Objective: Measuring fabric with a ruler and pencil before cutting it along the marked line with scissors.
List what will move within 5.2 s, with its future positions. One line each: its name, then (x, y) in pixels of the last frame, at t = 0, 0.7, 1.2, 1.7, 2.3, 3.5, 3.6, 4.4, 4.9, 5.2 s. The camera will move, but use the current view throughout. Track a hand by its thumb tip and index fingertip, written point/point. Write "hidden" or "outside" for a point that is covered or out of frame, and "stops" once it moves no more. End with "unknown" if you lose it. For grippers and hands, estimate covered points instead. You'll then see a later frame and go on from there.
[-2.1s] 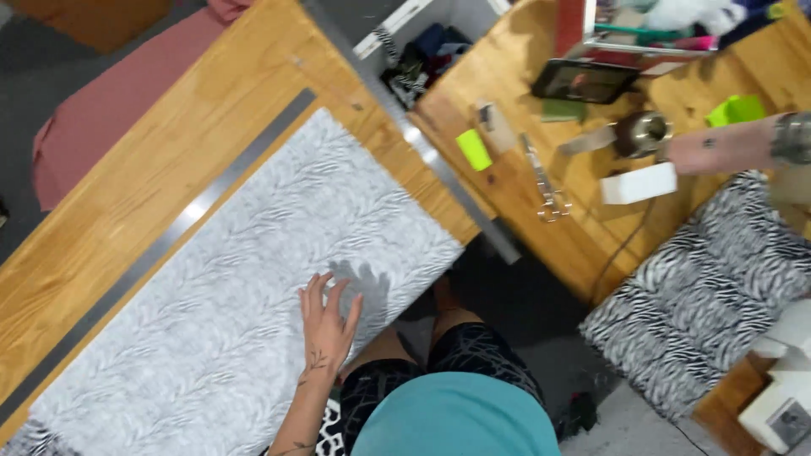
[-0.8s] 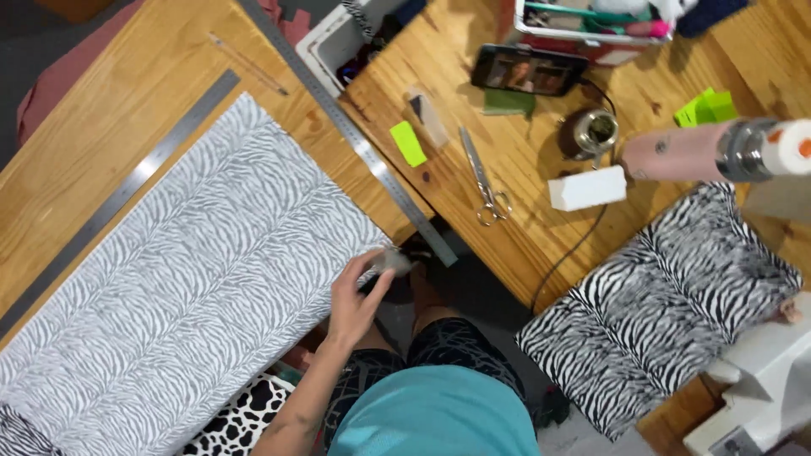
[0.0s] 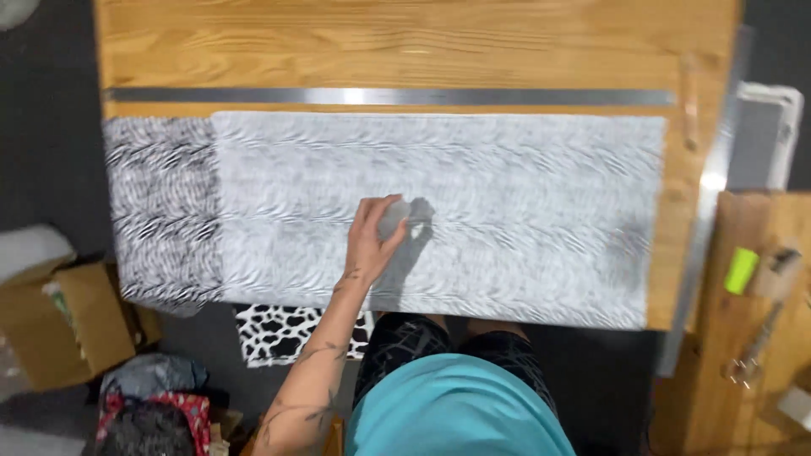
small translucent pin box: (393, 219) (313, 186) (327, 196) (316, 200) (295, 186) (278, 56) stops
left hand: (406, 219)/(399, 198) (304, 182)/(298, 164) (317, 198)/(312, 180) (307, 211)/(302, 196) (281, 185)/(269, 164) (251, 137)/(231, 123) (258, 149)/(231, 131) (250, 139)/(220, 124) stops
right hand: (539, 369)/(539, 368) (495, 310)/(499, 311) (342, 188)/(341, 185) (309, 197)/(310, 186) (293, 157)/(294, 150) (312, 140)/(310, 139) (310, 145)/(309, 144) (259, 129)/(256, 128) stops

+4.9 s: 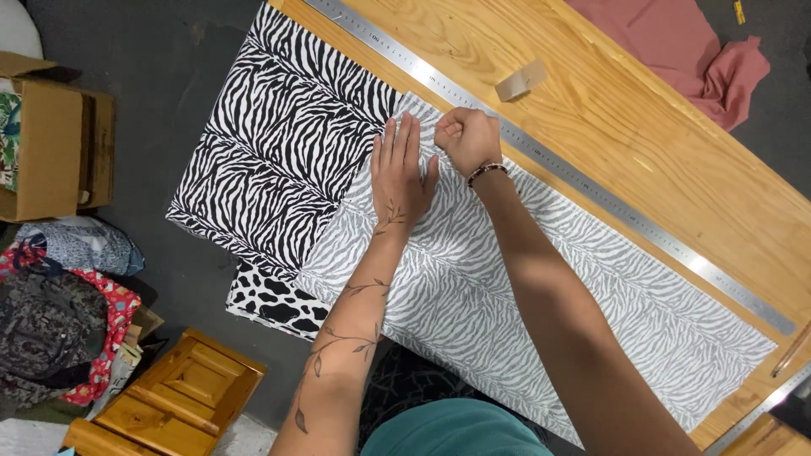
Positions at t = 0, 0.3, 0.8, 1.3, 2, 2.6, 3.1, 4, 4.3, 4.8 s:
left hand: (435, 154)/(415, 119) (435, 155)/(418, 121) (437, 164)/(424, 126) (441, 178)/(427, 129) (444, 178)/(426, 132) (431, 161)/(419, 121) (430, 158)/(417, 118) (507, 199)/(496, 176) (511, 197)/(497, 175) (512, 201)/(501, 180)
right hand: (435, 134)/(438, 130) (439, 134)/(439, 131) (441, 128)/(439, 129) (438, 127)/(438, 129) (431, 129)/(436, 126) (468, 159)/(473, 142) (450, 165)/(450, 153) (510, 178)/(509, 174) stops

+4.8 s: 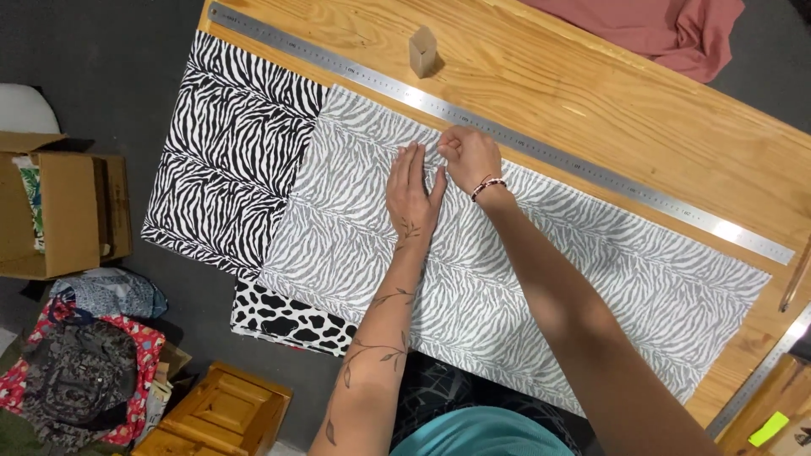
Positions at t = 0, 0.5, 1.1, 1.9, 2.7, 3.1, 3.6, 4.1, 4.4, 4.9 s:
left hand: (441, 166)/(423, 147) (429, 178)/(424, 142) (467, 192)/(465, 161) (526, 213)/(510, 181) (526, 219)/(513, 187) (524, 219)/(514, 188) (529, 229)/(512, 192) (544, 237)/(543, 203) (597, 252)/(589, 218) (612, 252)/(583, 212)
right hand: (442, 150)/(441, 147) (463, 151)/(464, 141) (509, 173)/(516, 167) (526, 186)/(525, 182) (513, 181)/(515, 180) (515, 181)/(517, 181) (433, 193)/(436, 180) (566, 209)/(572, 195) (596, 220)/(599, 217) (598, 224)/(600, 221)

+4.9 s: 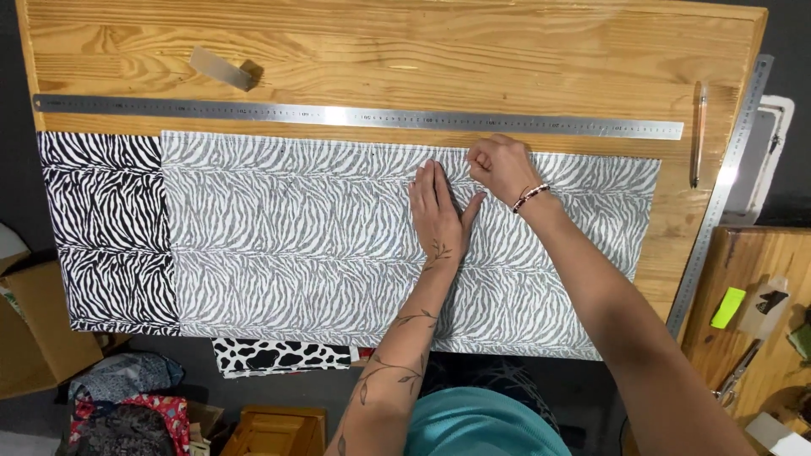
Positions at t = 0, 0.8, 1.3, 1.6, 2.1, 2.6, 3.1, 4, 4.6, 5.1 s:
left hand: (483, 190)/(436, 162) (477, 195)/(446, 169) (490, 211)/(461, 166) (486, 215)/(456, 166) (550, 218)/(534, 175) (586, 201)/(553, 167) (581, 200)/(555, 169) (556, 228)/(542, 188) (562, 233)/(547, 193) (535, 276)/(537, 233)
right hand: (473, 166)/(472, 162) (451, 168)/(455, 159) (289, 194)/(284, 175) (302, 193)/(295, 184) (552, 164)/(556, 156) (568, 171)/(570, 165) (564, 164)/(561, 160) (633, 206)/(630, 200) (745, 348)/(753, 343) (716, 380)/(720, 379)

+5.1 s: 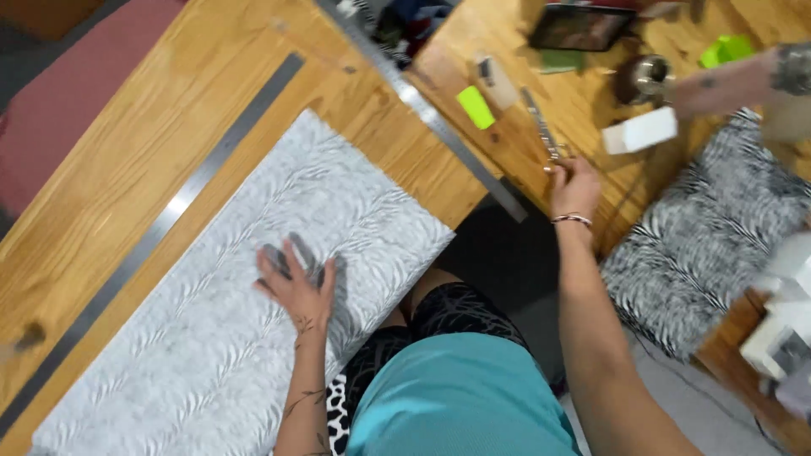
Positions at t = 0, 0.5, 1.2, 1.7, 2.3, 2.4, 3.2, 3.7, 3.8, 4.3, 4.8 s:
small translucent pin box: (15, 346) (15, 346) (15, 346) outside (198, 362) (204, 346) (427, 225) (571, 149) (569, 151) (582, 170) (582, 170)
zebra-print fabric with pale reverse side: (234, 323) (234, 323) (229, 354) (212, 321) (191, 336) (185, 338) (190, 318) (190, 318) (190, 318) (190, 318) (197, 372)
metal scissors: (547, 139) (497, 190) (378, 187) (261, 95) (230, 7) (239, 19) (436, 223) (593, 142) (594, 145) (498, 227) (433, 143)
left hand: (330, 261)/(285, 241) (260, 355)/(216, 356) (50, 345)/outside outside (199, 361)/(183, 358) (207, 349)/(190, 345) (350, 289)/(305, 264) (269, 323)/(197, 331) (267, 315)/(197, 323) (291, 311)/(241, 320) (358, 368)/(317, 370)
right hand: (558, 167)/(559, 164) (472, 198)/(496, 208) (368, 211)/(382, 187) (255, 119)/(259, 91) (236, 46)/(247, 14) (243, 67)/(256, 37) (430, 240)/(445, 225) (563, 161)/(598, 165) (554, 156)/(597, 163) (491, 231)/(509, 227) (383, 171)/(418, 166)

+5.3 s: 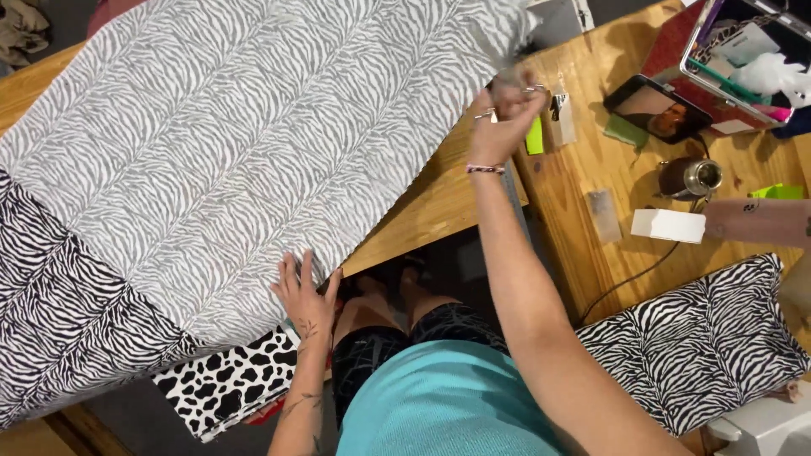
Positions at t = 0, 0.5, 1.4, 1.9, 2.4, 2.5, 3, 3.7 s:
zebra-print fabric with pale reverse side: (228, 171) (204, 205) (188, 316) (179, 342) (184, 341) stops
metal scissors: (509, 94) (450, 187) (305, 374) (285, 383) (285, 384) (284, 385) (279, 390) (279, 392)
left hand: (338, 273)/(309, 252) (337, 278)/(323, 268) (233, 368)/(241, 378) (224, 380)/(234, 390) stops
right hand: (488, 106)/(512, 94) (424, 193)/(441, 194) (304, 407)/(325, 398) (276, 408)/(298, 400) (274, 405)/(298, 399) (273, 405)/(297, 400) (266, 409)/(293, 404) (265, 409)/(292, 406)

